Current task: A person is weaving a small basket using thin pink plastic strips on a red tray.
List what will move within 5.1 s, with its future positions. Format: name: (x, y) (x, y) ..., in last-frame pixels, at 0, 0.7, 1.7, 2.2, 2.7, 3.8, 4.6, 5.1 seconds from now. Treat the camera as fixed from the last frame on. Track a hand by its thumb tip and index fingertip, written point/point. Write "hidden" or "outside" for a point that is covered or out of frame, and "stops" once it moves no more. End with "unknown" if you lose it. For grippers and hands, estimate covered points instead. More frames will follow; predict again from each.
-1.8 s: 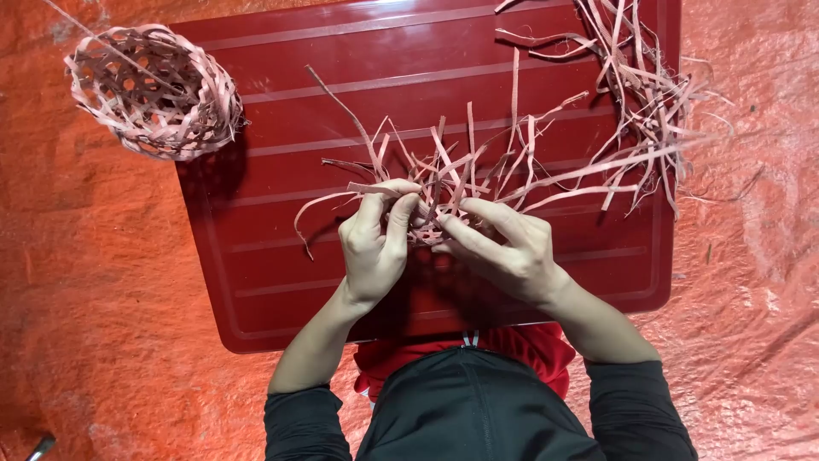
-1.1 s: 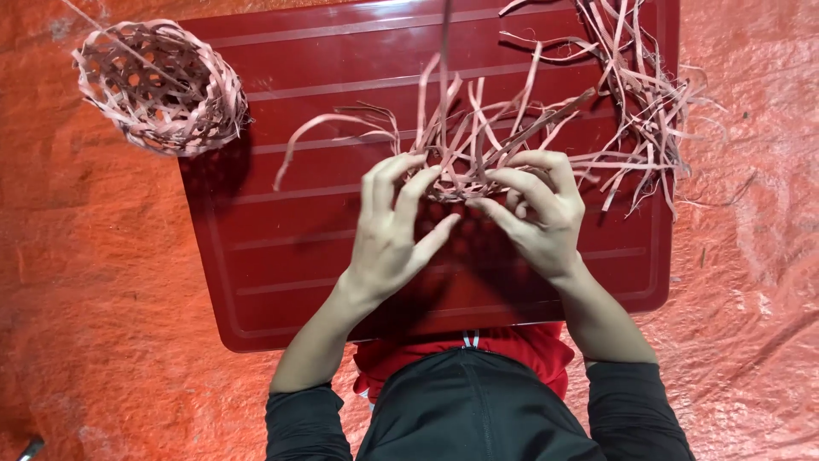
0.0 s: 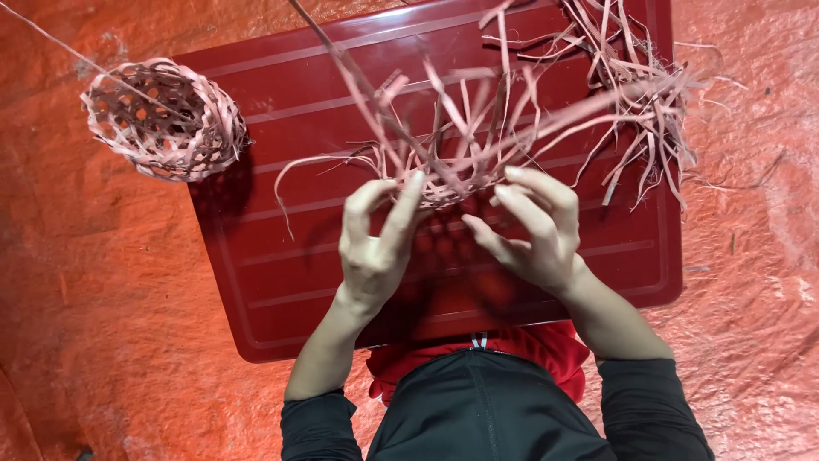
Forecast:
partly woven pink strip basket: (448, 179) (459, 183) (436, 206) (432, 209) (425, 210) (423, 203) (425, 195) (423, 189)
left hand: (426, 201)/(422, 174) (425, 207)/(402, 166) (441, 216)/(407, 180) (448, 213)/(418, 179) (447, 214)/(398, 177) (456, 222)/(453, 233) (449, 231)/(454, 221) (447, 232)/(448, 231)
right hand: (472, 213)/(500, 184) (529, 181)/(530, 164) (472, 212)/(467, 218) (455, 216)/(457, 221) (450, 223)/(455, 229) (459, 213)/(465, 236) (459, 221)/(465, 243) (467, 206)/(456, 232)

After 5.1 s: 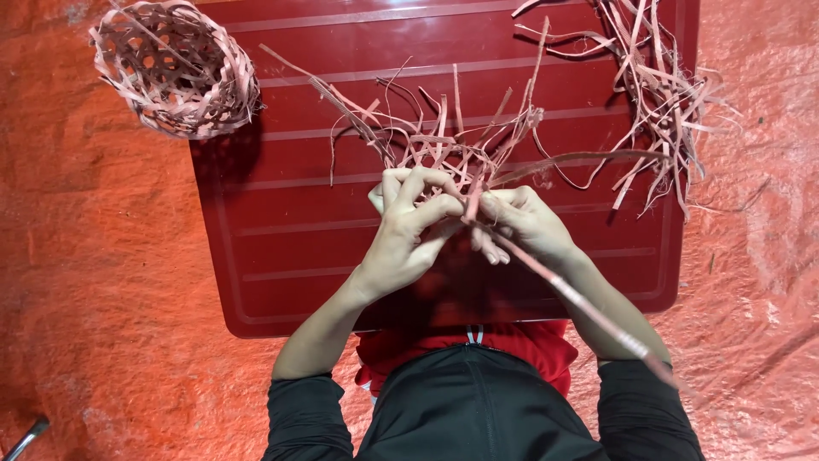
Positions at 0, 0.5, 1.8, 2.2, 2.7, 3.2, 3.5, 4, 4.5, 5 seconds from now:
partly woven pink strip basket: (443, 174) (448, 162) (455, 176) (456, 174) (456, 174) (459, 184) stops
left hand: (465, 219)/(467, 218) (473, 218)/(476, 206) (454, 210)/(459, 171) (443, 204)/(456, 175) (444, 194)/(455, 173) (467, 207)/(472, 198) (466, 210)/(453, 189) (473, 213)/(470, 199) (467, 217)/(495, 215) (473, 233)/(497, 204)
right hand: (484, 196)/(470, 222) (478, 188)/(492, 180) (500, 192)/(501, 184) (500, 190)/(500, 180) (510, 182)/(509, 178) (507, 206)/(495, 197) (503, 189)/(492, 187) (510, 185)/(499, 185) (505, 183)/(498, 190) (512, 189)/(500, 185)

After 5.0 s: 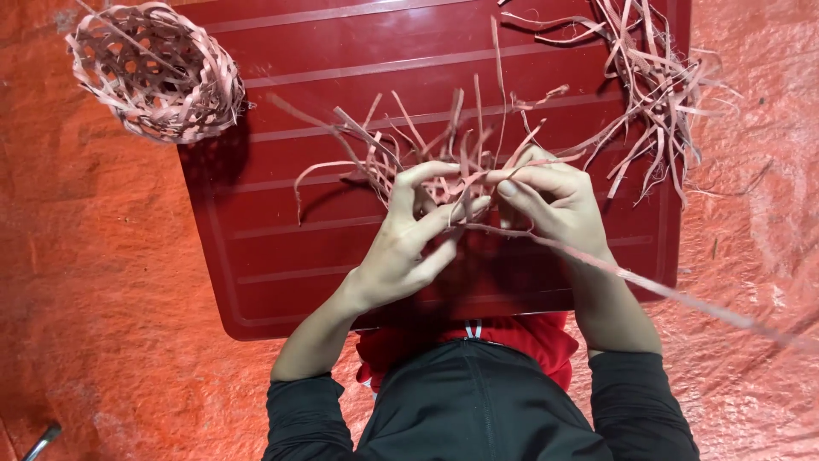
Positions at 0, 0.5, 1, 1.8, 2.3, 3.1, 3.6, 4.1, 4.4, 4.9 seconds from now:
partly woven pink strip basket: (443, 183) (456, 195) (451, 192) (450, 187) (441, 187) (446, 186) (442, 187) (432, 179) (426, 172) (430, 180)
left hand: (463, 228)/(485, 199) (465, 230)/(494, 213) (462, 215)/(470, 200) (451, 204)/(472, 180) (458, 209)/(459, 187) (462, 201)/(462, 191) (446, 209)/(444, 202) (428, 196)/(428, 189) (433, 198)/(431, 192) (445, 204)/(445, 199)
right hand: (501, 183)/(489, 179) (491, 192)/(479, 180) (486, 218)/(485, 200) (490, 213)/(471, 203) (472, 197)/(494, 150) (465, 203)/(479, 186) (479, 218)/(484, 208) (478, 199)/(467, 201) (484, 180)/(472, 172) (455, 213)/(455, 190)

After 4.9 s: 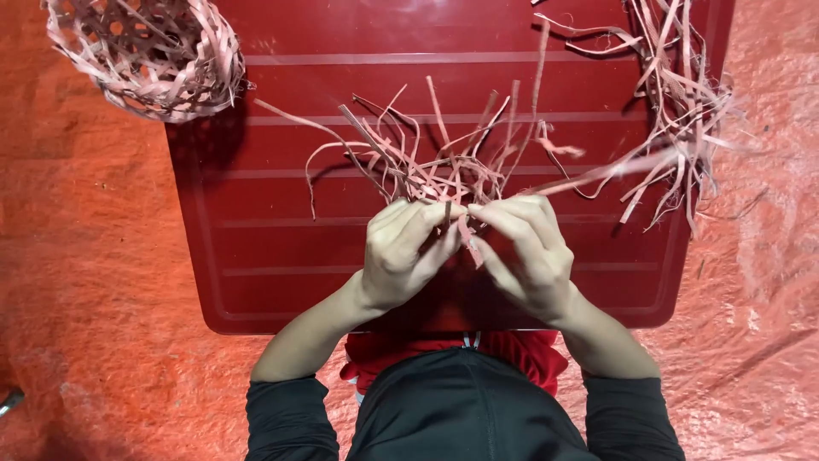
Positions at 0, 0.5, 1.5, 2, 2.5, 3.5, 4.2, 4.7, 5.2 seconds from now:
partly woven pink strip basket: (448, 192) (446, 201) (452, 199) (471, 184) (467, 178) (469, 164) (479, 165) (488, 193) (477, 180)
left hand: (462, 220)/(462, 214) (469, 231)/(466, 203) (473, 232)/(473, 219) (474, 212)/(487, 190) (468, 207)/(483, 195) (452, 193)/(479, 180) (458, 185)/(483, 192) (472, 210)/(484, 189) (459, 193)/(486, 175)
right hand: (470, 229)/(474, 206) (485, 227)/(476, 219) (478, 214)/(481, 209) (498, 195)/(511, 191) (487, 193)/(500, 188) (530, 175)/(544, 160) (508, 180)/(533, 171) (479, 217)/(514, 174) (476, 205)/(493, 175)

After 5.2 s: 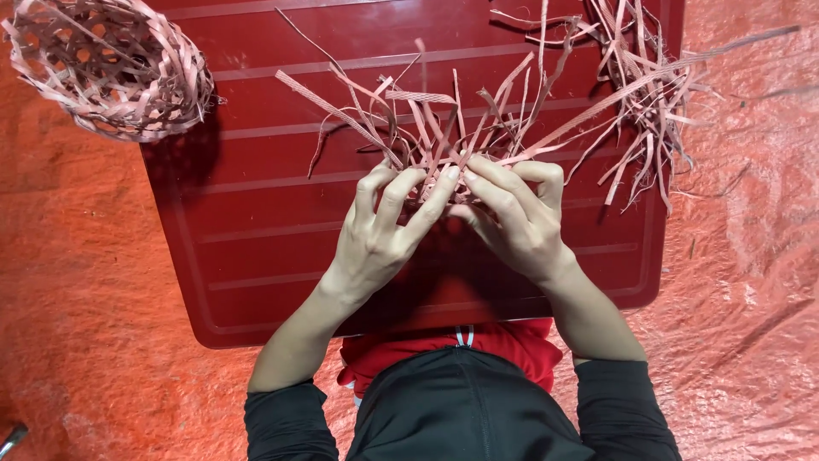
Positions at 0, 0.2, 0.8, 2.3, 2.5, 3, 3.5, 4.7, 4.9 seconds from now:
partly woven pink strip basket: (448, 177) (448, 173) (442, 154) (443, 174) (442, 175) (436, 175) (437, 169) (437, 158) (449, 159)
left hand: (431, 192)/(456, 171) (430, 192)/(456, 168) (418, 180)/(431, 168) (446, 207)/(442, 173) (449, 214)/(447, 178) (444, 209)/(450, 177) (443, 203)/(449, 175) (430, 186)/(446, 162) (433, 209)/(414, 191)
right hand: (449, 202)/(462, 171) (452, 195)/(466, 166) (461, 187)/(453, 179) (463, 187)/(466, 178) (463, 189)/(463, 173) (457, 190)/(471, 169) (476, 180)/(475, 171) (480, 169)/(481, 174) (507, 160)/(510, 171)

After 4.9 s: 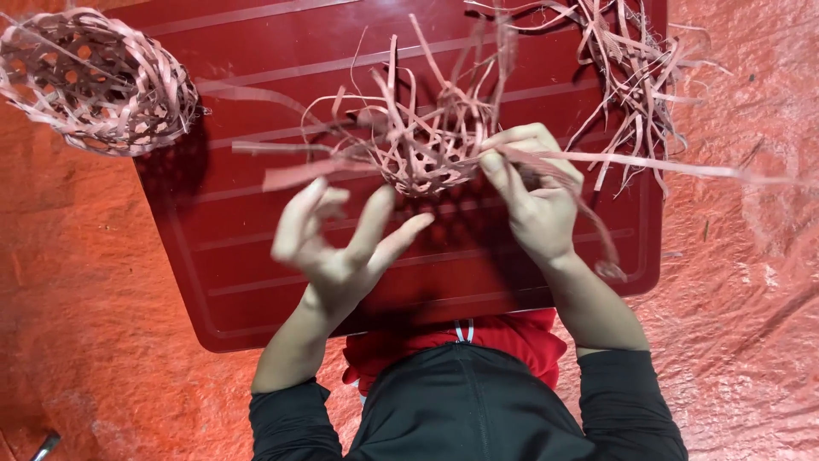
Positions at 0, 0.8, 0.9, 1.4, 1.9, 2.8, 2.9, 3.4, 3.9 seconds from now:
partly woven pink strip basket: (426, 156) (416, 165) (414, 163) (404, 165) (381, 157) (393, 173) (395, 172) (395, 169) (401, 187)
left hand: (415, 207)/(386, 189) (434, 214)/(452, 195) (425, 206)/(449, 191) (418, 205)/(450, 195) (401, 191)/(428, 177) (409, 202)/(432, 179) (411, 208)/(437, 187) (404, 203)/(438, 189) (416, 216)/(412, 176)
right hand: (484, 154)/(488, 164) (453, 191)/(466, 210) (454, 196)/(464, 202) (470, 174)/(453, 189) (475, 172)/(470, 172) (449, 169)/(446, 161) (449, 167)/(449, 165) (451, 182)/(443, 178) (435, 214)/(430, 214)

